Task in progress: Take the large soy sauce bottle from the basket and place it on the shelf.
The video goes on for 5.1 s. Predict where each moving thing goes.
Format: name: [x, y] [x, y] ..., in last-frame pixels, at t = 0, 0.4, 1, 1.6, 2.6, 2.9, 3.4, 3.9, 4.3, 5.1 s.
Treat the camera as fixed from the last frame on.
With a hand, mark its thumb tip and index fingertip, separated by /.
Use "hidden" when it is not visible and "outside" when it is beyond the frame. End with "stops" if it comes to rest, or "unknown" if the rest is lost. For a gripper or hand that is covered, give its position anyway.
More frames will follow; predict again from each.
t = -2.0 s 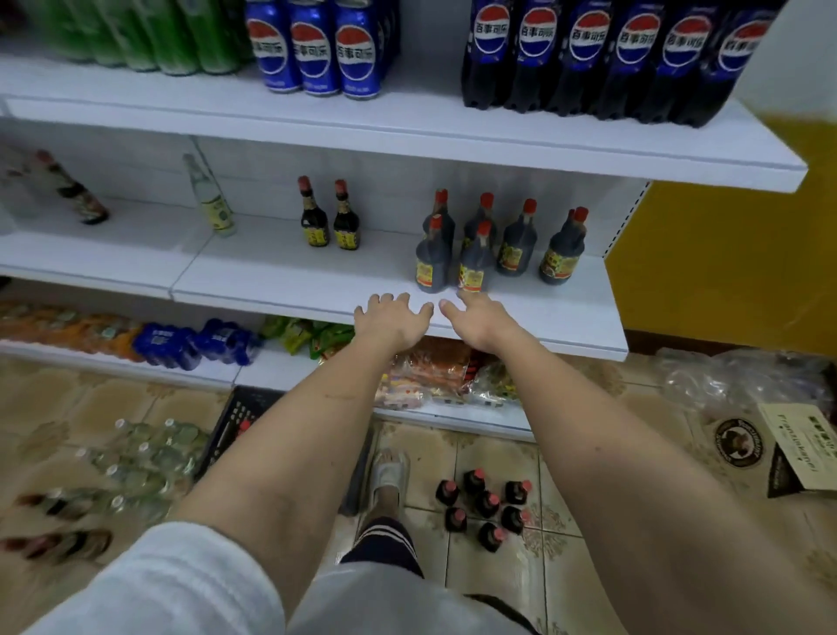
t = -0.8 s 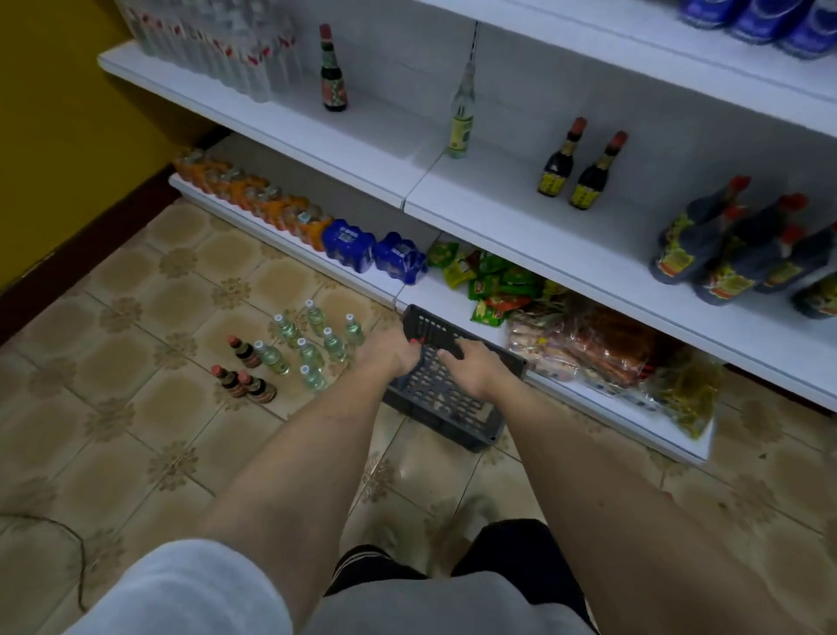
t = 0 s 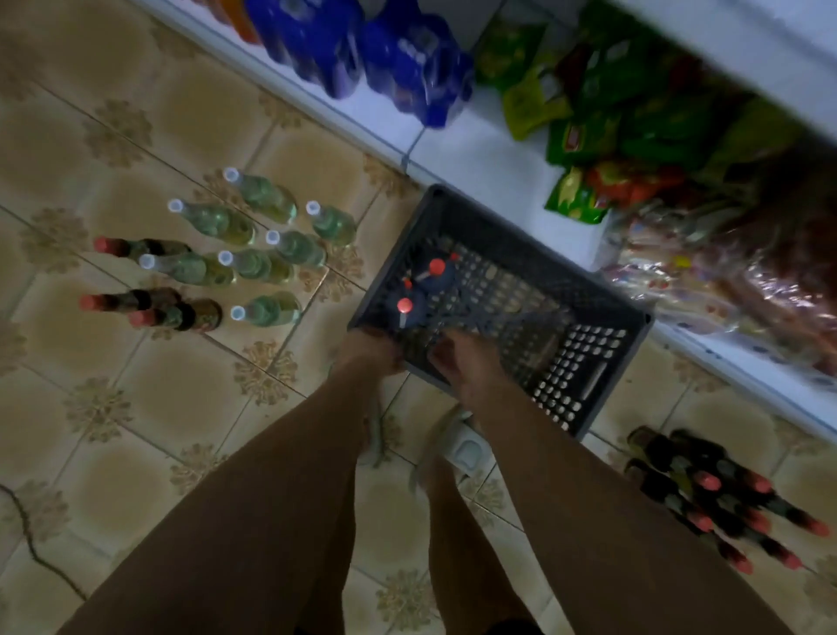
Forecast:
large soy sauce bottle: [407, 309] [407, 309] [406, 299] [453, 318] hidden hidden hidden hidden outside outside
large soy sauce bottle: [437, 274] [437, 274] [450, 273] [544, 355] hidden hidden hidden hidden hidden outside
left hand: [391, 345]/[396, 339] [411, 322]/[415, 318] [401, 312]/[393, 307] [467, 312]/[461, 343] unknown
right hand: [439, 337]/[438, 337] [420, 286]/[416, 285] [448, 277]/[446, 281] [558, 361]/[542, 375] unknown

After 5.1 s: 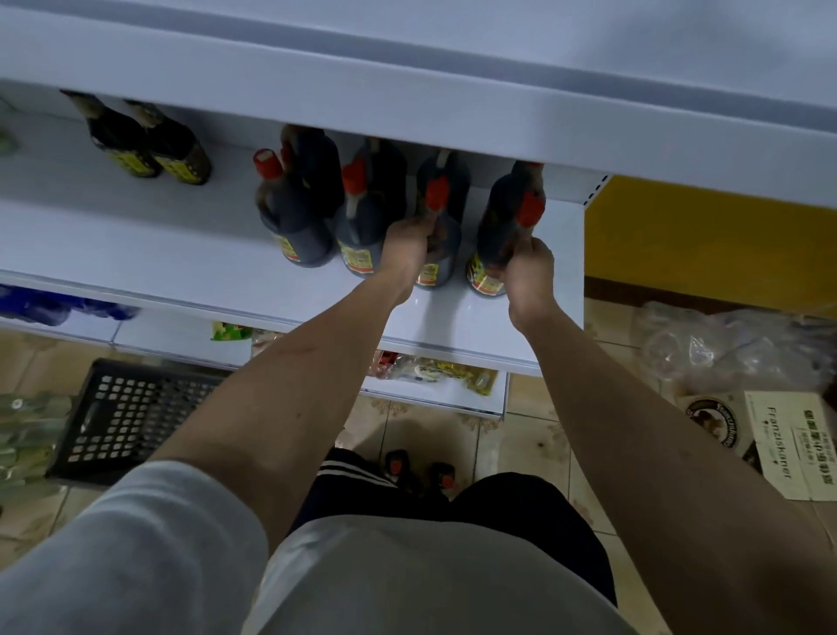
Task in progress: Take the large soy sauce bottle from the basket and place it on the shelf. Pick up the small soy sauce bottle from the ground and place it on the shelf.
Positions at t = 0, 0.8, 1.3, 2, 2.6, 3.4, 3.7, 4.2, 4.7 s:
left hand: [431, 227]/[442, 232] [335, 291]/[329, 281] [133, 540]/[137, 458] outside outside [255, 559]/[264, 530] [305, 524]/[313, 512] [354, 496]/[363, 468] [354, 484]/[356, 472]
right hand: [517, 237]/[499, 239] [359, 308]/[393, 315] [119, 561]/[226, 480] outside outside [273, 595]/[286, 586] [333, 545]/[345, 548] [358, 515]/[377, 500] [355, 514]/[366, 506]

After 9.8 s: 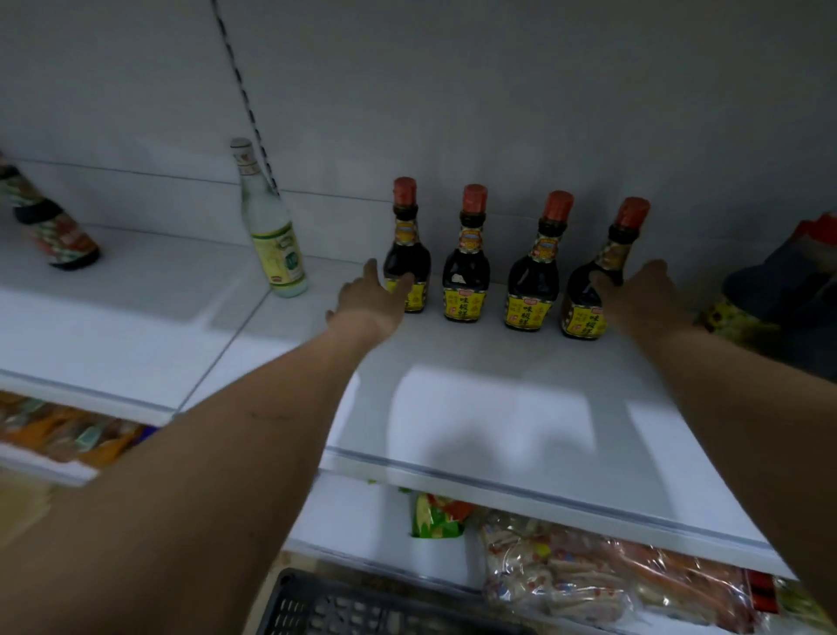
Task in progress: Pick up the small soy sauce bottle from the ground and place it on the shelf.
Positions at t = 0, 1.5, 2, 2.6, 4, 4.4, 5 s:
left hand: [409, 273]/[369, 259] outside outside outside unknown
right hand: [595, 269]/[638, 271] outside outside outside unknown

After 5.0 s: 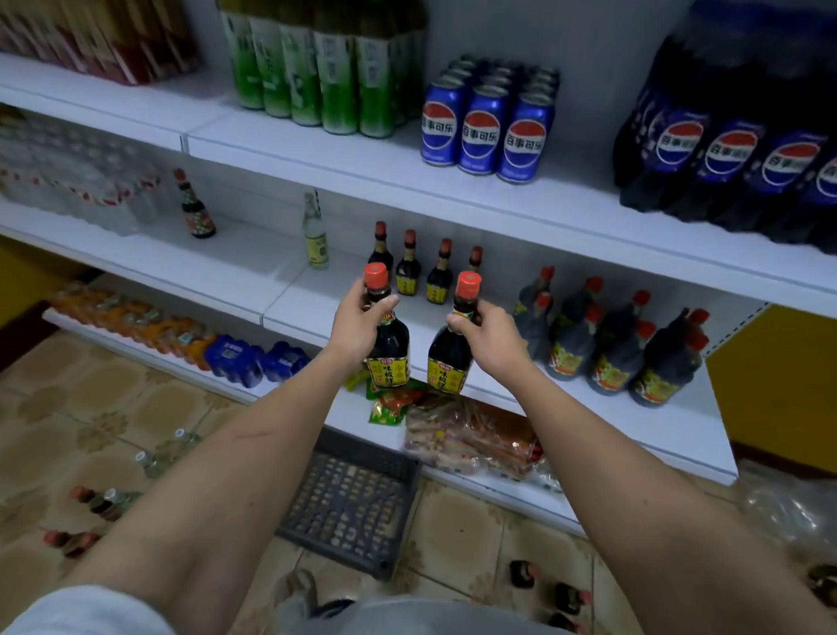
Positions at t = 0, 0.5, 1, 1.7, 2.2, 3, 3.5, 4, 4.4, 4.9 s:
small soy sauce bottle: [385, 335] [330, 288] [353, 274] [351, 286] [359, 285] [367, 280] stops
small soy sauce bottle: [454, 343] [396, 298] [405, 287] [383, 307] [391, 297] [395, 288] stops
left hand: [395, 296]/[389, 287] [347, 254]/[347, 245] [366, 251]/[362, 242] [360, 275]/[356, 266] [368, 271]/[364, 265] [368, 301]/[364, 273] [371, 293]/[360, 268] [379, 312]/[368, 314] [395, 357]/[375, 353] [430, 471]/[409, 459]
right hand: [450, 315]/[456, 320] [392, 267]/[400, 270] [400, 273]/[405, 273] [386, 299]/[390, 301] [391, 285]/[398, 283] [390, 307]/[404, 284] [389, 305]/[409, 280] [391, 324]/[406, 320] [412, 360]/[419, 363] [440, 476]/[454, 465]

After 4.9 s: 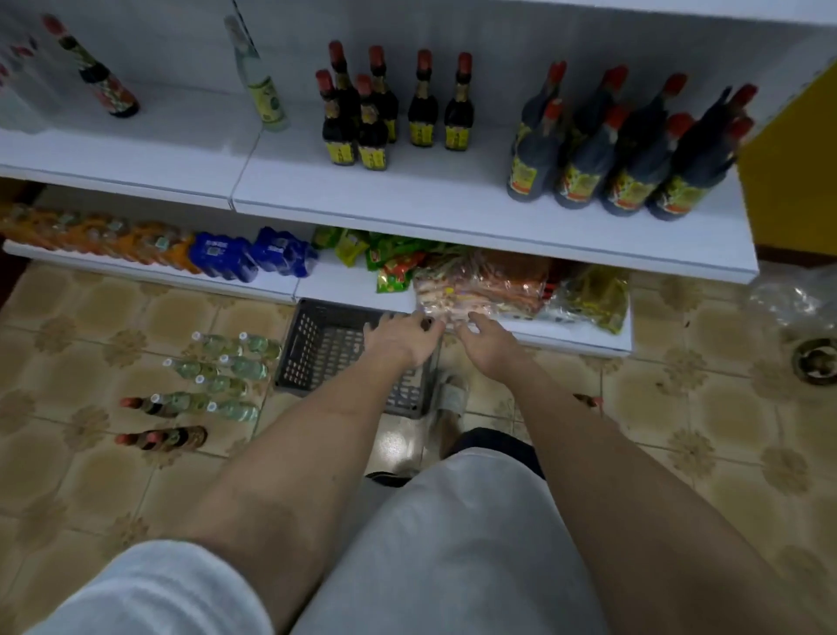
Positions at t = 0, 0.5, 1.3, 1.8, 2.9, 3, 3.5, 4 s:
small soy sauce bottle: hidden hidden [629, 390] [592, 399] [620, 387] [634, 381] [616, 346] [528, 333]
small soy sauce bottle: hidden hidden [628, 409] [587, 424] [646, 426] [665, 424] [716, 373] [636, 326]
left hand: [448, 322]/[424, 315] [590, 370]/[555, 350] [608, 429]/[603, 423] [592, 410]/[588, 390] [625, 391]/[617, 380] [637, 376]/[631, 363] [637, 329]/[638, 316] [544, 304]/[537, 285]
right hand: [459, 325]/[471, 313] [594, 381]/[595, 374] [625, 453]/[625, 449] [582, 435]/[585, 420] [640, 432]/[641, 423] [659, 426]/[660, 420] [723, 364]/[721, 348] [640, 318]/[644, 297]

